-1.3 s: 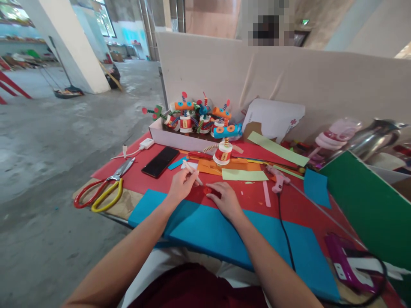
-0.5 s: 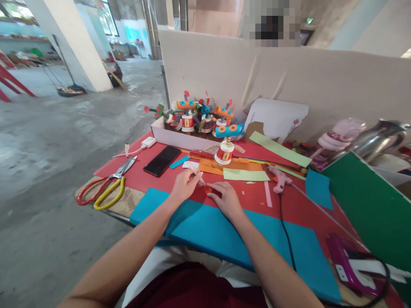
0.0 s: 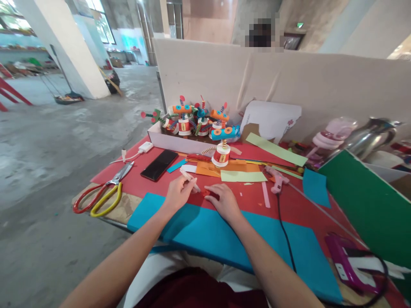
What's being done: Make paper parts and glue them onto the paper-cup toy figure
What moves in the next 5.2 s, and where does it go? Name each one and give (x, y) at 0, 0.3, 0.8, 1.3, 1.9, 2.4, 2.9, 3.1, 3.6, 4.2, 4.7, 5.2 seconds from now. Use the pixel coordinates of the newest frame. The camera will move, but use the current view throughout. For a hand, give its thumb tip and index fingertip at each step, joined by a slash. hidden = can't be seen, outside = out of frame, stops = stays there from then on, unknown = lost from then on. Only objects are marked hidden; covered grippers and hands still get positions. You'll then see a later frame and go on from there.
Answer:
white pen: (191, 181) (190, 183) (198, 178) (202, 195) (206, 199) (224, 170) (213, 172) (210, 170) (206, 169) (206, 169) (213, 171) (221, 177)
left hand: (197, 178)/(196, 185) (198, 182)/(195, 188) (200, 176)/(204, 175) (204, 194)/(212, 190) (204, 196)/(214, 191) (195, 198)/(209, 179) (193, 199)/(209, 185) (193, 200)/(207, 187) (194, 200)/(207, 188) (194, 201)/(206, 191) stops
right hand: (205, 196)/(203, 187) (204, 196)/(202, 187) (205, 195)/(202, 187) (205, 196)/(203, 191) (209, 187)/(200, 187) (214, 175)/(214, 179) (206, 179)/(207, 182) (204, 178)/(205, 182) (202, 179)/(204, 183) (202, 180)/(204, 184) (207, 180)/(208, 184) (212, 184)/(212, 186)

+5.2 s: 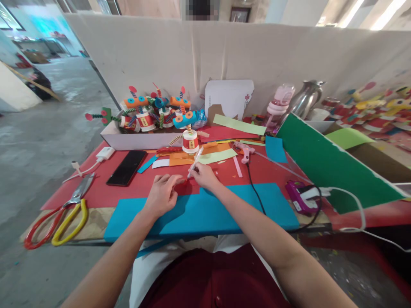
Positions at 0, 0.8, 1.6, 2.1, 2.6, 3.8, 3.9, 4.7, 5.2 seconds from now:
white pen: (196, 161) (199, 169) (201, 196) (191, 197) (189, 199) (196, 194) (197, 194) (221, 171) (220, 165)
left hand: (172, 192)/(184, 178) (172, 193)/(184, 180) (170, 193)/(183, 181) (170, 193)/(184, 182) (172, 193)/(184, 182) (171, 193)/(184, 182) (171, 193)/(184, 182) (173, 186)/(184, 179) (183, 181)/(187, 179)
right hand: (189, 170)/(189, 172) (191, 175)/(190, 178) (192, 192)/(191, 190) (183, 194)/(184, 195) (183, 192)/(185, 194) (189, 188)/(193, 194) (189, 187)/(193, 193) (220, 165)/(213, 163) (215, 163)/(213, 161)

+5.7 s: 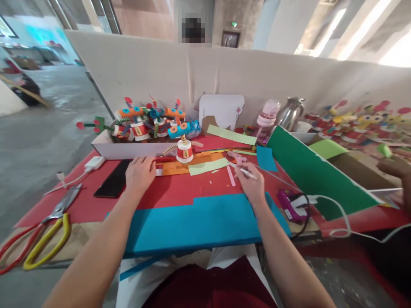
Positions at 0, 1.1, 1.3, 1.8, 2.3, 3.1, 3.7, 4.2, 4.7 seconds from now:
white pen: (244, 172) (233, 179) (233, 179) (233, 179) (233, 179) (233, 179) (233, 179) hidden hidden
red paper strip: (175, 193) (175, 193) (175, 193) (175, 193) (178, 190) (191, 186) (205, 172) (218, 162) (235, 147)
scissors with red and yellow handles: (45, 228) (45, 228) (45, 228) (45, 228) (45, 228) (45, 228) (45, 228) (102, 203) (146, 185)
left hand: (154, 163)/(156, 160) (153, 169)/(159, 165) (154, 172)/(159, 169) (167, 187)/(170, 187) (177, 193)/(178, 184) (175, 184)/(177, 183) (147, 191)/(149, 181) unknown
right hand: (235, 167)/(236, 167) (238, 176)/(238, 173) (241, 178)/(243, 178) (236, 169)/(237, 171) (191, 166)/(190, 171) (202, 159)/(201, 166) (199, 160)/(195, 162) (209, 156)/(213, 157) (222, 151)/(225, 153)

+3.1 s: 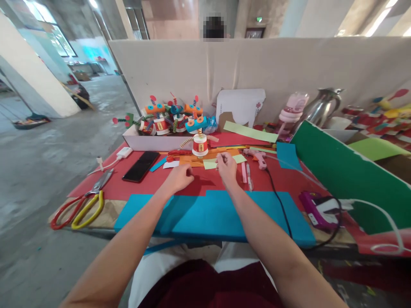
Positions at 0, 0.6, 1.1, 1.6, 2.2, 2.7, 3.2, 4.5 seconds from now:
red paper strip: (204, 174) (219, 161) (232, 152) (249, 138) (252, 132) (241, 132) (236, 132) (233, 131)
scissors with red and yellow handles: (87, 198) (87, 198) (128, 184) (164, 172) (211, 162) stops
left hand: (190, 175)/(192, 175) (164, 178)/(167, 170) unknown
right hand: (217, 152)/(216, 160) (214, 154)/(210, 156) (224, 150)/(228, 152) (238, 145)/(242, 147) (240, 144)/(245, 145) (236, 146)/(241, 144) (231, 148)/(237, 145) (232, 147)/(235, 145)

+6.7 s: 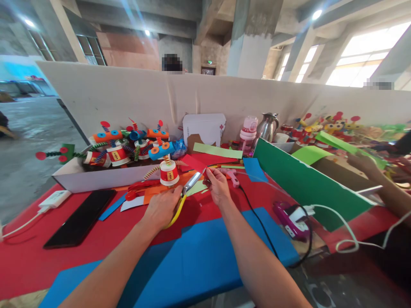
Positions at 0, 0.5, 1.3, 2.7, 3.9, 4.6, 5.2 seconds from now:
red paper strip: (194, 163) (193, 164) (192, 168) (191, 174) (191, 174) (190, 177) (191, 178)

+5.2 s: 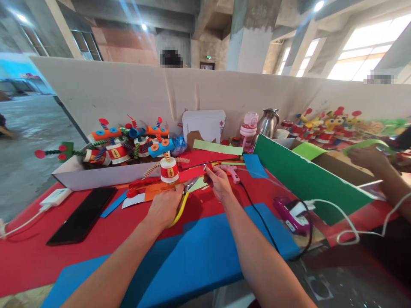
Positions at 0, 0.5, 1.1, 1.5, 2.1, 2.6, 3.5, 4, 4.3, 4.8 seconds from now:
red paper strip: (191, 175) (192, 176) (193, 179) (193, 180) (201, 183) (203, 185) (203, 185) stops

